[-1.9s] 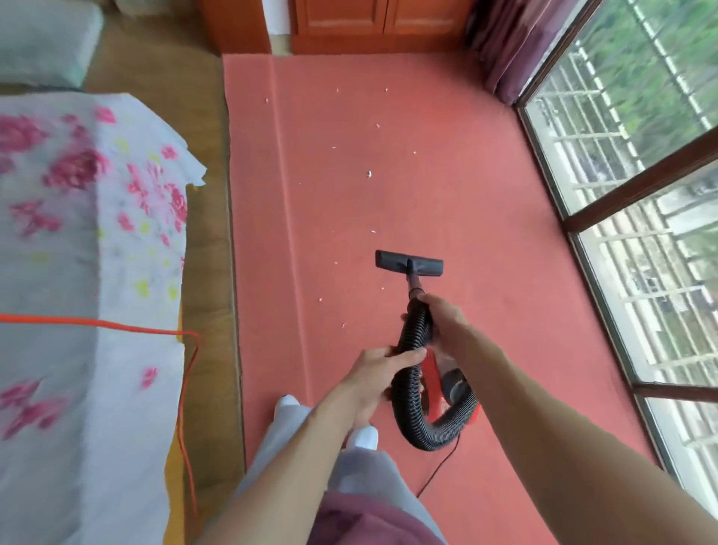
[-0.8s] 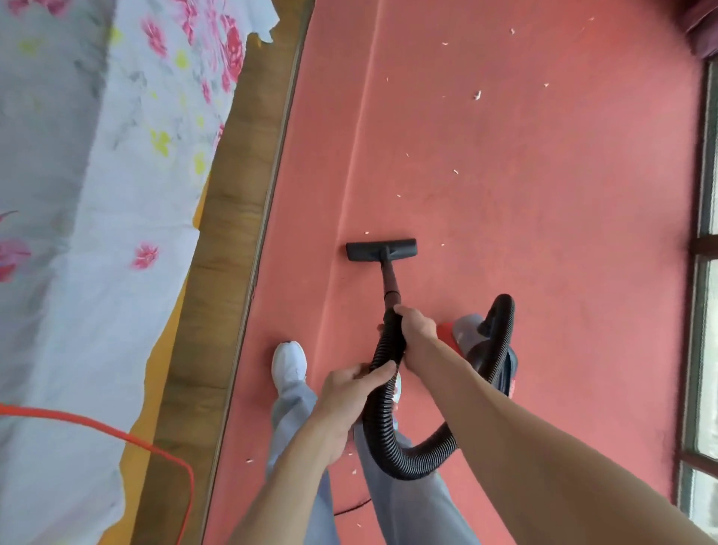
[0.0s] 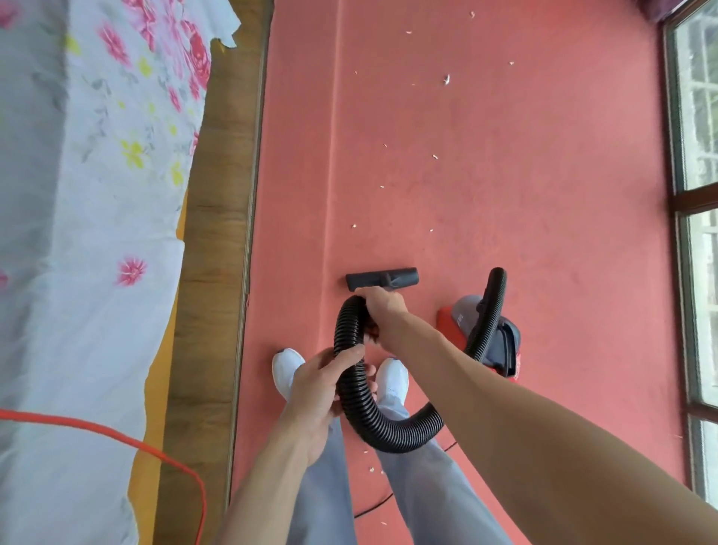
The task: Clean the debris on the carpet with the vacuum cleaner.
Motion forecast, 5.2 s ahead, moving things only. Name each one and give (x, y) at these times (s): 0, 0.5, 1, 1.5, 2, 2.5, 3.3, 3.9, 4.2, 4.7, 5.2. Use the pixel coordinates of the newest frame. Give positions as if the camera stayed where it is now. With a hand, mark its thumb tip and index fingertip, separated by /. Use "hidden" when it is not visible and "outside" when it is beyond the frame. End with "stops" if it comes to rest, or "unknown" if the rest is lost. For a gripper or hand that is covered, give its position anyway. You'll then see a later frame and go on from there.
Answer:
black vacuum hose with wand and floor nozzle: (357, 305) (350, 295) (382, 285) (426, 276) (393, 252) (365, 228) (393, 150) (457, 138) (469, 127) (435, 126) (400, 151)
left hand: (368, 349)/(368, 358) (350, 347)/(361, 359) (365, 344)/(369, 335) (415, 314)/(415, 322) (375, 303)/(377, 303) (352, 271)/(357, 276) (381, 170)/(383, 189) (449, 141)/(439, 162) (469, 131)/(456, 151) (441, 139)/(432, 158) (400, 167)/(396, 181)
right hand: (356, 296)/(358, 303) (352, 286)/(350, 295) (390, 282)/(382, 288) (434, 269)/(428, 278) (394, 246)/(392, 263) (372, 221)/(367, 238) (397, 140)/(393, 159) (460, 140)/(444, 157) (468, 134)/(457, 147) (438, 130)/(430, 142) (403, 152)/(398, 167)

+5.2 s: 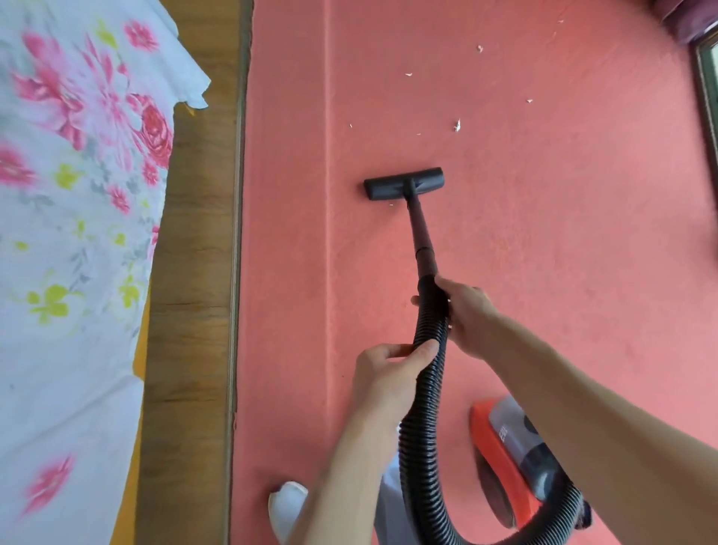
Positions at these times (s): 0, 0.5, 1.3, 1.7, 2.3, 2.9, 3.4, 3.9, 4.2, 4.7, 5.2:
black vacuum hose with wand and floor nozzle: (432, 290) (455, 250) (433, 222) (490, 230) (507, 179) (457, 67) (537, 60) (548, 53) (566, 27) (527, 35) (508, 36)
left hand: (444, 343)/(437, 358) (490, 295)/(470, 312) (464, 241)/(453, 278) (528, 270)/(494, 284) (543, 191)/(501, 232) (464, 74)/(448, 109) (561, 51)/(531, 91) (584, 32)/(555, 82) (610, 9)/(579, 48) (580, 24)/(553, 68) (548, 23)/(526, 80)
right hand: (432, 278)/(425, 292) (445, 236)/(441, 256) (426, 214)/(421, 239) (481, 228)/(469, 244) (498, 181)/(484, 198) (461, 73)/(449, 94) (533, 75)/(517, 94) (546, 63)/(525, 87) (555, 47)/(529, 76) (516, 50)/(500, 78) (500, 51)/(485, 79)

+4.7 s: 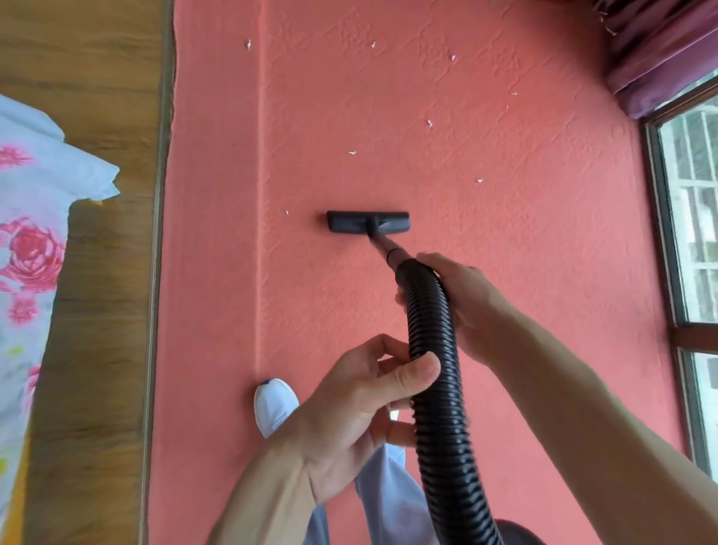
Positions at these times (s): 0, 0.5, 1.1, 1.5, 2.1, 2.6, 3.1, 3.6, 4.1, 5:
black vacuum hose with wand and floor nozzle: (417, 278) (396, 275) (404, 266) (342, 254) (281, 273) (292, 287) (326, 292) (368, 221) (485, 202) (436, 226)
left hand: (446, 371)/(431, 366) (408, 362)/(403, 370) (420, 374)/(402, 361) (365, 339)/(373, 339) (285, 348)/(316, 362) (306, 368)/(334, 376) (341, 404)/(358, 396) (458, 293)/(451, 287) (598, 223)/(584, 243) (517, 252)/(521, 263)
right hand: (418, 261)/(404, 278) (400, 259)/(387, 279) (390, 243)/(389, 270) (336, 238)/(343, 262) (281, 258)/(296, 276) (296, 271)/(311, 285) (326, 273)/(332, 303) (359, 210)/(365, 233) (461, 193)/(470, 211) (405, 215)/(416, 228)

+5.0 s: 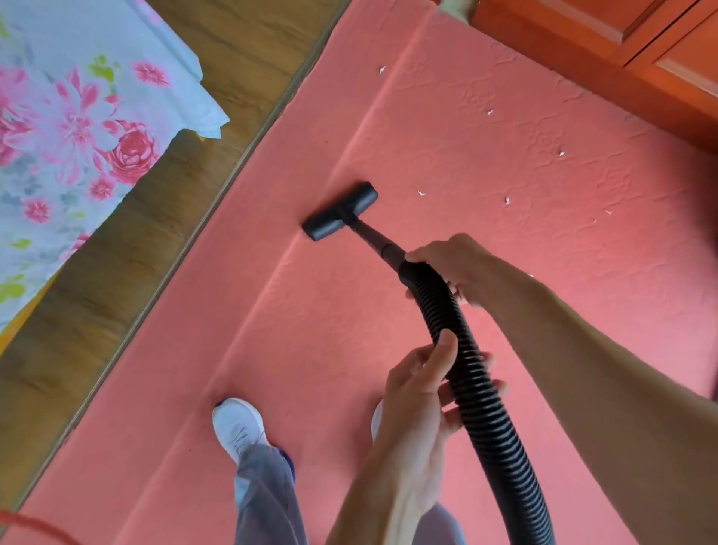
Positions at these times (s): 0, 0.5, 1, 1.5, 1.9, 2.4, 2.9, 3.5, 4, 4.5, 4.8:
black vacuum hose with wand and floor nozzle: (418, 276) (454, 328) (368, 350) (368, 262) (397, 229) (459, 157) hidden hidden hidden outside outside
red and gray vacuum canister: hidden hidden outside hidden hidden hidden hidden hidden (231, 475) (320, 408) (328, 418)
left hand: (461, 332)/(474, 349) (467, 378)/(467, 416) (322, 394)/(343, 436) (345, 298)/(354, 323) (370, 266)/(382, 299) unknown
right hand: (404, 256)/(410, 273) (454, 308)/(447, 321) (381, 334)/(374, 354) (376, 251)/(372, 266) (407, 219)/(394, 237) (461, 150)/(396, 175) unknown

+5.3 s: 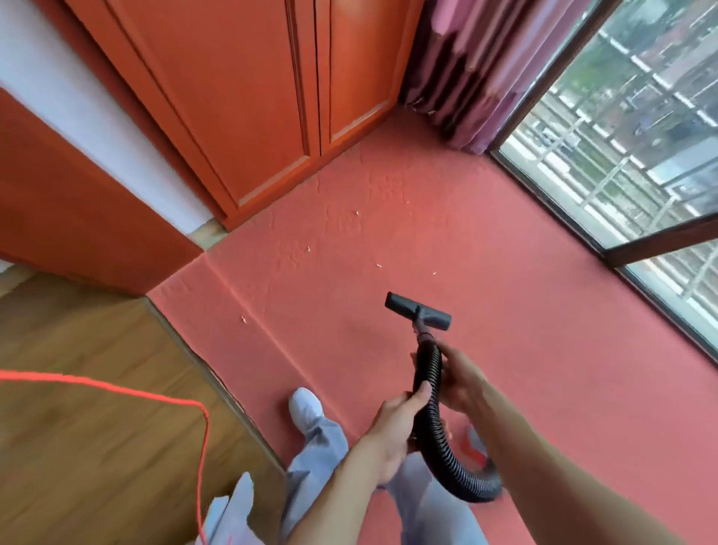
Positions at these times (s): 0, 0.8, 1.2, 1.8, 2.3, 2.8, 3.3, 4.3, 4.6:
black vacuum hose with wand and floor nozzle: (429, 354) (410, 339) (421, 307) (410, 306) (392, 308) (375, 303) (356, 304) (350, 367) (325, 412)
left hand: (436, 385)/(437, 405) (396, 354)/(400, 373) (415, 320)/(418, 338) (405, 320)/(414, 338) (400, 333)/(407, 338) (376, 325)/(386, 339) (362, 327)/(371, 335) (357, 404)/(376, 401) (346, 455)/(362, 446)
right hand: (426, 339)/(416, 355) (411, 336)/(404, 342) (422, 305)/(412, 312) (413, 300)/(404, 309) (393, 302)/(385, 315) (376, 296)/(372, 306) (359, 298)/(357, 309) (346, 353)/(349, 363) (322, 400)/(325, 411)

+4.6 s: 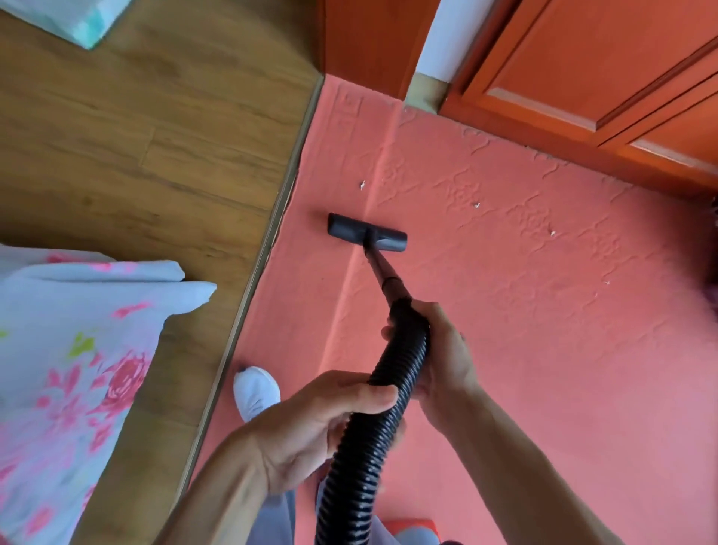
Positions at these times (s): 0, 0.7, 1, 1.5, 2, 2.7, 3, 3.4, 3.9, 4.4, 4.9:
black vacuum hose with wand and floor nozzle: (408, 320) (336, 228) (322, 233) (306, 190) (300, 119) (339, 95) (412, 118) (432, 204) (488, 155) (475, 146) (572, 112)
left hand: (401, 406)/(414, 424) (329, 264)/(344, 281) (316, 309)/(334, 313) (309, 230)/(322, 252) (273, 139)/(293, 168) (323, 111)/(344, 146) (394, 127)/(399, 160) (424, 200)/(395, 252) (482, 161)/(480, 188) (468, 139)/(463, 165) (595, 86)/(563, 116)
right hand: (408, 307)/(390, 324) (337, 218)/(342, 233) (328, 230)/(317, 246) (310, 183)/(305, 202) (321, 120)/(303, 143) (338, 95)/(337, 115) (414, 127)/(400, 147) (434, 198)/(418, 215) (491, 164)/(463, 178) (472, 154)/(452, 171) (560, 136)/(542, 133)

